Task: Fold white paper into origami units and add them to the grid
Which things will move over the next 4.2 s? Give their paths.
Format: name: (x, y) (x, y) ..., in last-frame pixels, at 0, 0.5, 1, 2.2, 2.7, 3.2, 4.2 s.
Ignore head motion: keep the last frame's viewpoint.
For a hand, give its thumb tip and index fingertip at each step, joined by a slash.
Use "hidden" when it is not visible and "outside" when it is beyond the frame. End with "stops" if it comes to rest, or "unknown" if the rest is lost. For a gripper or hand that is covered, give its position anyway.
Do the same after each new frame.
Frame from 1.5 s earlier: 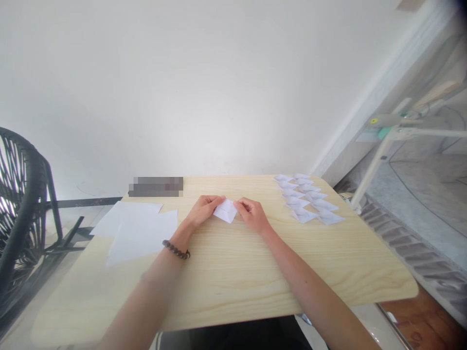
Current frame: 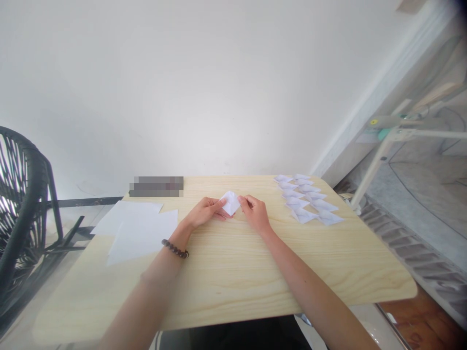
left hand: (228, 201)/(233, 212) (227, 199)/(230, 203) (225, 201)/(226, 194) (227, 204)/(228, 201) (230, 211)/(232, 201) (229, 204)/(232, 206) (230, 200)/(229, 192)
right hand: (241, 198)/(242, 210) (240, 199)/(237, 199) (238, 204)/(235, 201) (236, 208)/(234, 202) (238, 203)/(237, 201) (238, 202)/(236, 203) (238, 199)/(241, 198)

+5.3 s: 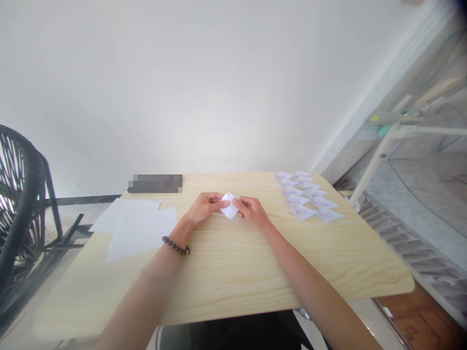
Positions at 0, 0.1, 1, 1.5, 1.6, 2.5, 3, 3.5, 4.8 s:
left hand: (229, 204)/(230, 203) (228, 203)/(231, 201) (230, 204)/(233, 214) (230, 203)/(228, 215) (230, 203)/(229, 214) (227, 199)/(227, 206) (228, 204)/(229, 205) (227, 201)/(231, 199) (230, 202)/(230, 200)
right hand: (235, 201)/(241, 214) (236, 200)/(241, 214) (236, 201)/(242, 213) (234, 204)/(243, 214) (235, 203)/(242, 214) (232, 207)/(241, 217) (232, 207)/(238, 218) (238, 198)/(242, 209) (235, 201)/(233, 205)

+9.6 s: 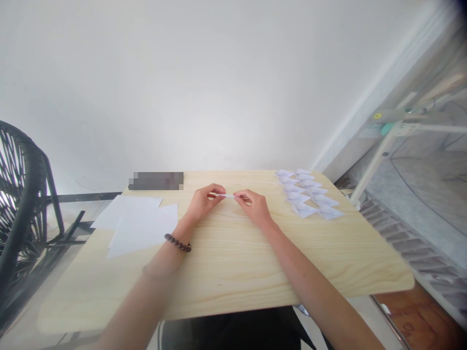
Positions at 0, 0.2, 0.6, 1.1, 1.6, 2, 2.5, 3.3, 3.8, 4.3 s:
left hand: (225, 197)/(227, 193) (223, 203)/(229, 202) (225, 201)/(228, 197) (224, 196)/(228, 195) (230, 197)/(232, 197) (231, 197)/(229, 198) (232, 199)/(229, 190) (231, 201)/(230, 198) (230, 199)/(232, 202) (236, 206)/(237, 196)
right hand: (238, 199)/(234, 198) (239, 203)/(234, 204) (239, 200)/(235, 201) (241, 195)/(237, 195) (241, 196)/(238, 196) (241, 196)/(240, 198) (238, 197)/(239, 198) (234, 200)/(235, 199) (236, 200)/(236, 210) (243, 194)/(246, 208)

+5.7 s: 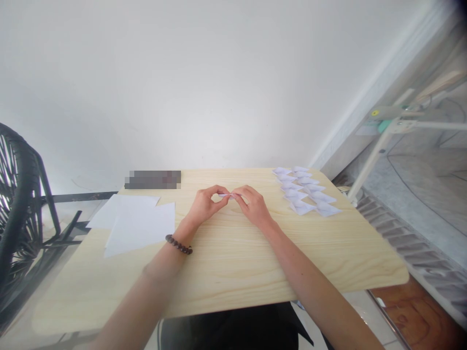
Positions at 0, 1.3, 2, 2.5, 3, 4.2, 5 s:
right hand: (236, 196)/(231, 196) (239, 195)/(234, 196) (235, 199)/(233, 196) (233, 201)/(231, 203) (234, 198)/(232, 201) (234, 197)/(236, 204) (232, 201)/(232, 204)

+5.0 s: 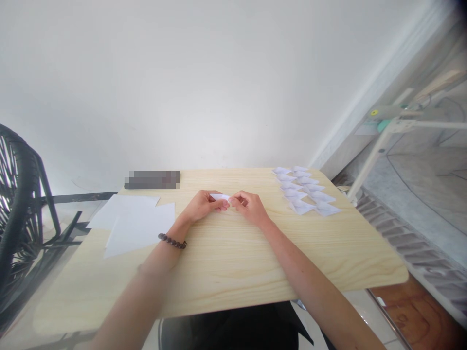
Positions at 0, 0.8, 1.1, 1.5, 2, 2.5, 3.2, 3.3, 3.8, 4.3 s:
left hand: (228, 202)/(230, 203) (228, 199)/(229, 204) (221, 194)/(226, 204) (226, 200)/(226, 199) (224, 200)/(226, 202) (225, 202)/(223, 201) (222, 194)/(222, 194) (222, 193)/(223, 191) (218, 188)/(220, 188) (215, 187)/(216, 191)

